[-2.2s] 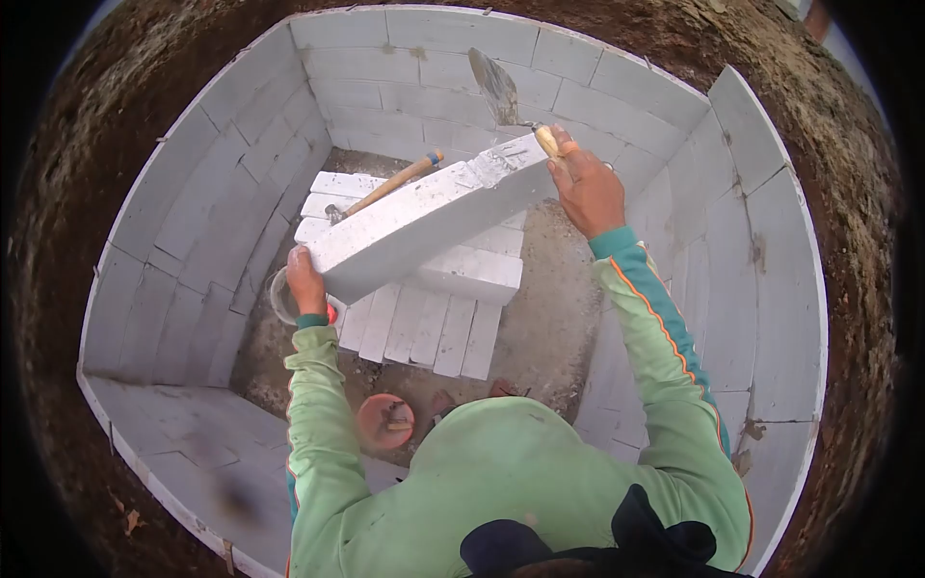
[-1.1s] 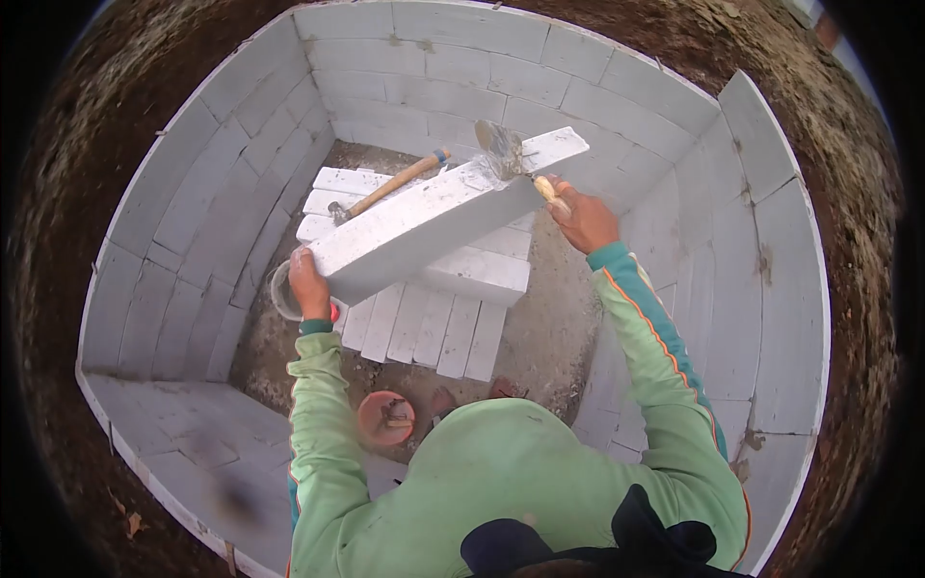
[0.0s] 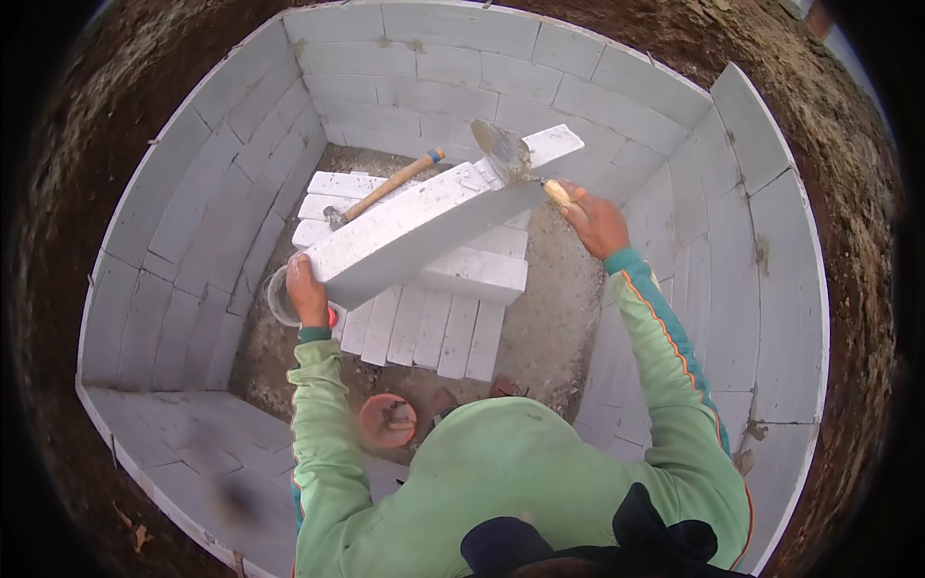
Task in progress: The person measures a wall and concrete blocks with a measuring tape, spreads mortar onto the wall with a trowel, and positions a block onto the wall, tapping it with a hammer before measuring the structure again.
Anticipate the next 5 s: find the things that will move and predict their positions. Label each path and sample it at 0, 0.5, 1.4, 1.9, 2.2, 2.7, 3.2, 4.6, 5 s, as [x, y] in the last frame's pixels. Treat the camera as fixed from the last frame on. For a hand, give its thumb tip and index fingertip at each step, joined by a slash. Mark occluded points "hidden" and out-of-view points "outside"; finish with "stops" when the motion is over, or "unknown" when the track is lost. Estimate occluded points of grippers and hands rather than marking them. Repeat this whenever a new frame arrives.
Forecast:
trowel with wooden handle: [517, 163] [404, 241] [525, 171] [518, 169] [519, 178] [540, 109] [533, 145] [363, 248] [610, 149]
left hand: [301, 258]/[308, 252] [297, 259]/[310, 253] [299, 258]/[308, 254] [299, 259]/[307, 253] [301, 256]/[308, 249] [297, 266]/[301, 256] [410, 390]/[404, 380] [419, 420]/[413, 418] [414, 472]/[408, 466]
right hand: [565, 211]/[563, 182] [488, 262]/[477, 232] [573, 215]/[575, 192] [564, 214]/[564, 185] [558, 229]/[558, 204] [573, 171]/[574, 151] [574, 204]/[578, 179] [430, 294]/[421, 260] [636, 189]/[644, 184]

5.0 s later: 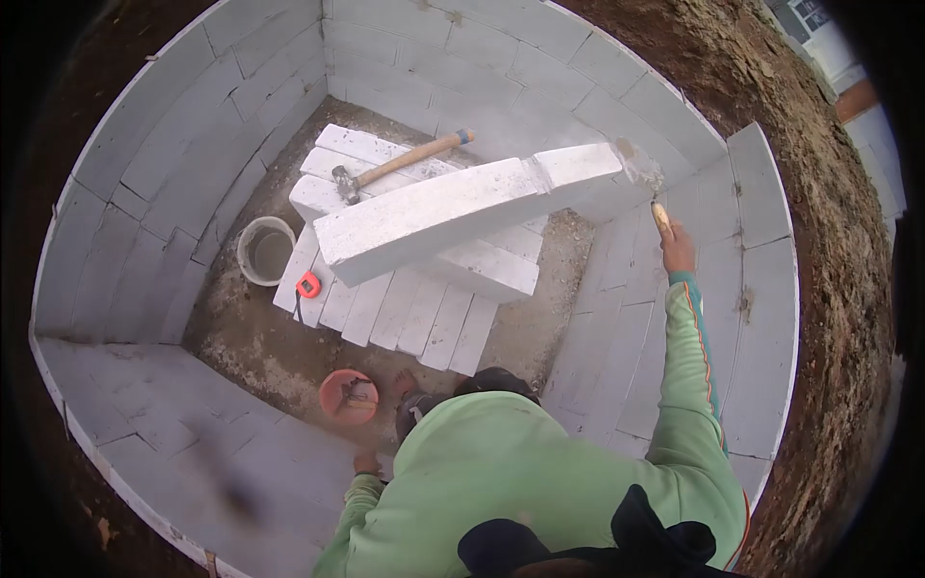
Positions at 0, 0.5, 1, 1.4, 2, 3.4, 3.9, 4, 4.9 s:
trowel with wooden handle: [646, 181] [543, 247] [448, 366] [445, 401] [431, 408] [463, 377] [463, 382] [456, 387] [396, 413]
brown mortar bucket: hidden hidden [481, 453] [481, 453] [481, 453] [481, 453] [476, 453] [466, 456] [399, 434]
left hand: [381, 459]/[374, 451] [418, 411]/[415, 414] [502, 446]/[501, 442] [513, 455]/[517, 449] [492, 428]/[495, 436] [493, 454]/[502, 472] [501, 467]/[503, 465] [476, 464]/[478, 464] [433, 468]/[433, 483]
right hand: [662, 225]/[667, 221] [546, 303]/[541, 295] [504, 378]/[493, 369] [479, 403]/[473, 393] [455, 418]/[457, 411] [492, 387]/[483, 378] [492, 390]/[484, 380] [485, 392]/[478, 383] [418, 413]/[414, 406]

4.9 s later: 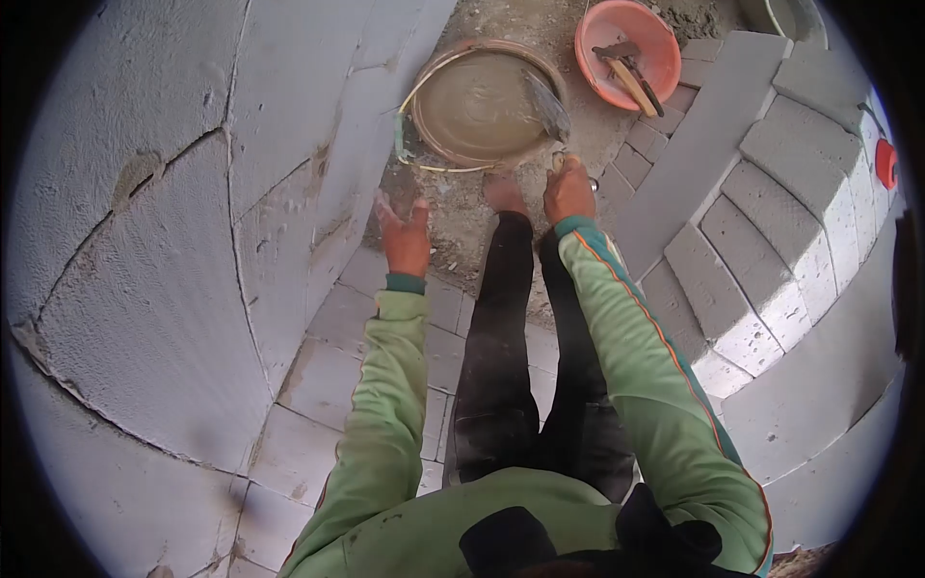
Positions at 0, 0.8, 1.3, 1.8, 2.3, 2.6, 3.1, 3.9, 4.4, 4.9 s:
trowel with wooden handle: [552, 123] [565, 454] hidden hidden hidden hidden hidden hidden hidden hidden
left hand: [425, 201]/[380, 190] [418, 390]/[411, 371] [408, 364]/[405, 351] [489, 366]/[480, 353] [448, 374]/[446, 355] [507, 348]/[496, 337] [451, 354]/[451, 335] [493, 345]/[474, 332] [418, 419]/[403, 384] [510, 351]/[497, 334]
right hand: [552, 173]/[564, 165] [635, 512]/[644, 493] unknown

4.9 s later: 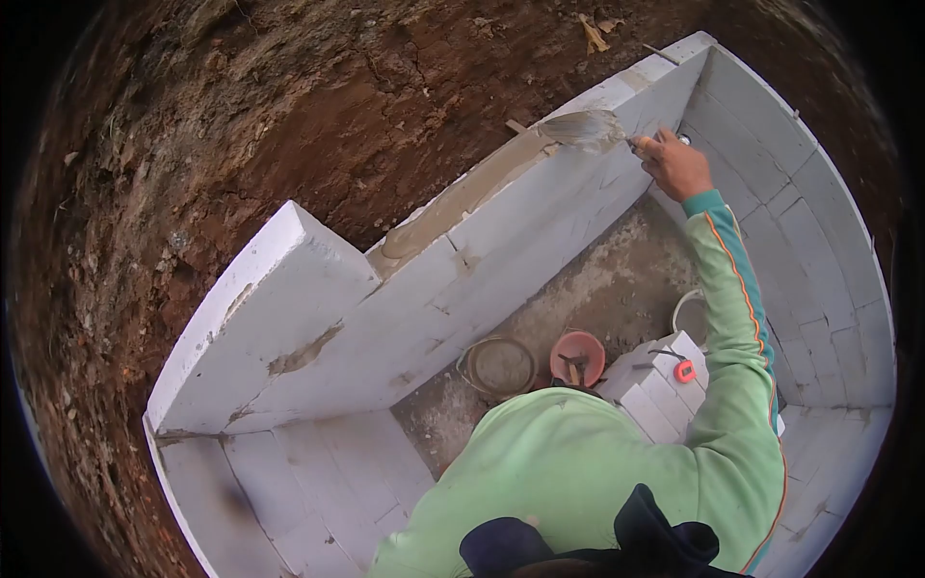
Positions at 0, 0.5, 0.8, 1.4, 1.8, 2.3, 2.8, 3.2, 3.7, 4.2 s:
trowel with wooden handle: [596, 131] [590, 128] [614, 155] [605, 129] [573, 294] [513, 386] [546, 335] [593, 130] [630, 145] [644, 102]
left hand: [467, 456]/[462, 452] [459, 442]/[459, 438] [452, 436]/[449, 434] [460, 417]/[450, 412] [456, 449]/[452, 431] [428, 462]/[429, 440] [438, 431]/[432, 420] [442, 427]/[440, 420] [456, 449]/[453, 444] [460, 432]/[455, 426]
right hand: [651, 164]/[641, 146] [624, 171]/[624, 150] [645, 202]/[644, 186] [621, 148]/[599, 156] [570, 312]/[565, 318] [496, 398]/[503, 397] [542, 368]/[545, 359] [587, 179]/[600, 160] [665, 187]/[659, 161] [680, 140]/[674, 122]

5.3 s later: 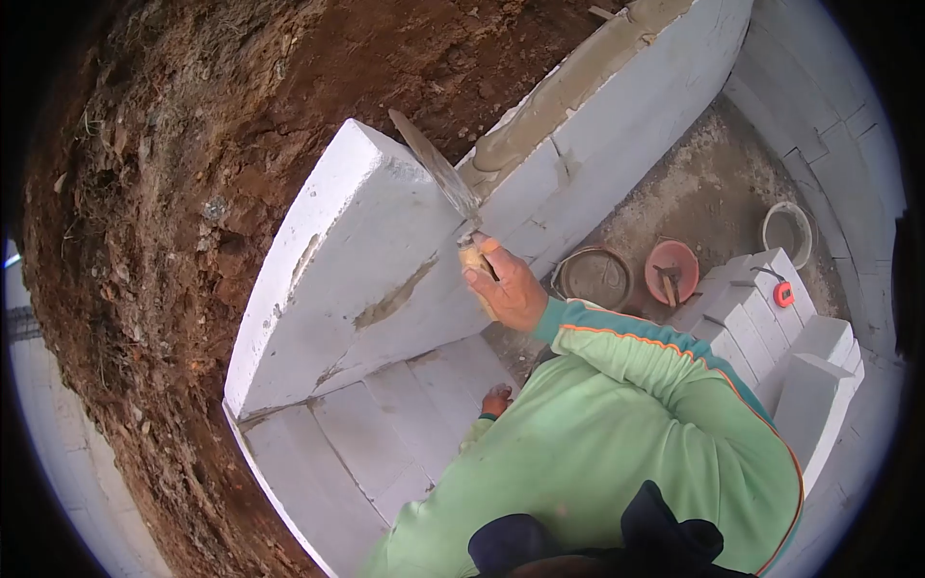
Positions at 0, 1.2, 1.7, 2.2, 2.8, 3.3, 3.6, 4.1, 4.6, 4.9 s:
trowel with wooden handle: [451, 191] [496, 276] [542, 217] [501, 209] [553, 192] [526, 212] [546, 182] [487, 210] [504, 212] [444, 269]
left hand: [514, 394]/[510, 385] [516, 412]/[511, 402] [521, 375]/[519, 370] [523, 394]/[524, 393] [518, 386]/[518, 381] [521, 383]/[522, 382] [522, 386]/[522, 384] [518, 375]/[515, 364] [504, 373]/[506, 371] [490, 375]/[491, 367]
right hand: [471, 274]/[473, 243] [553, 307]/[537, 328] [591, 282]/[595, 291] [543, 328]/[549, 278] [576, 310]/[573, 279] [539, 318]/[553, 293] [548, 308]/[560, 278] [499, 311]/[517, 268] [559, 248]/[509, 260] [496, 287]/[462, 312]

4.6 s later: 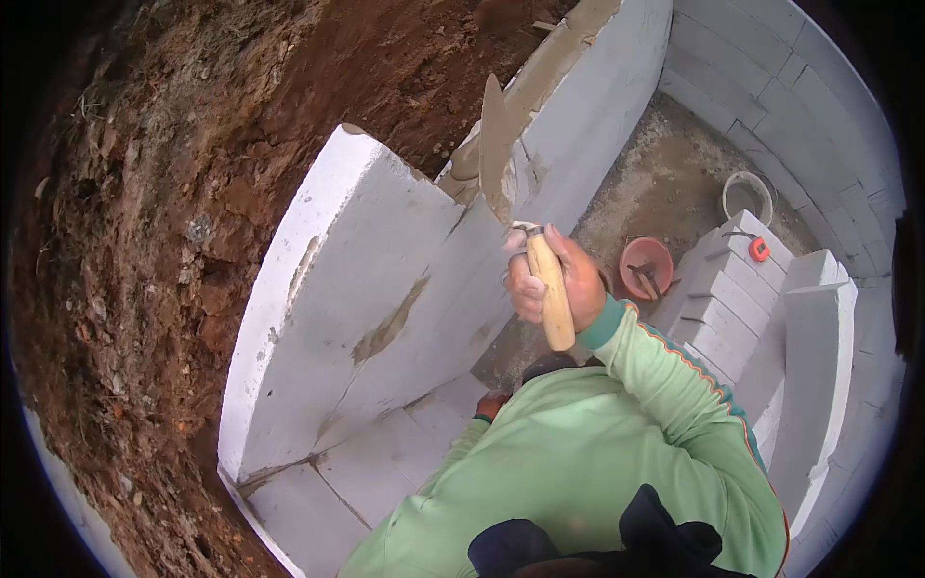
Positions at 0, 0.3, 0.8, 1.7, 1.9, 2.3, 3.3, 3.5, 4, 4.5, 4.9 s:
trowel with wooden handle: [506, 181] [451, 257] [531, 142] [632, 322] [633, 311] [631, 298] [739, 359] stops
left hand: [507, 398]/[507, 396] [493, 403]/[492, 396] [488, 399]/[488, 393] [496, 402]/[493, 400] [510, 398]/[507, 394] [532, 408]/[527, 405] [624, 370]/[626, 356] [673, 354]/[683, 325] [671, 277]/[670, 255] [654, 305]/[659, 289] [789, 527]/[813, 508]
right hand: [555, 223]/[510, 244] [499, 280]/[468, 315] [522, 215]/[540, 186] [621, 341]/[624, 340] [620, 335]/[625, 337] [619, 330]/[624, 330] [698, 344]/[700, 330] [693, 330]/[694, 314] [730, 320]/[739, 310] [732, 337]/[730, 337] [670, 429]/[676, 421]

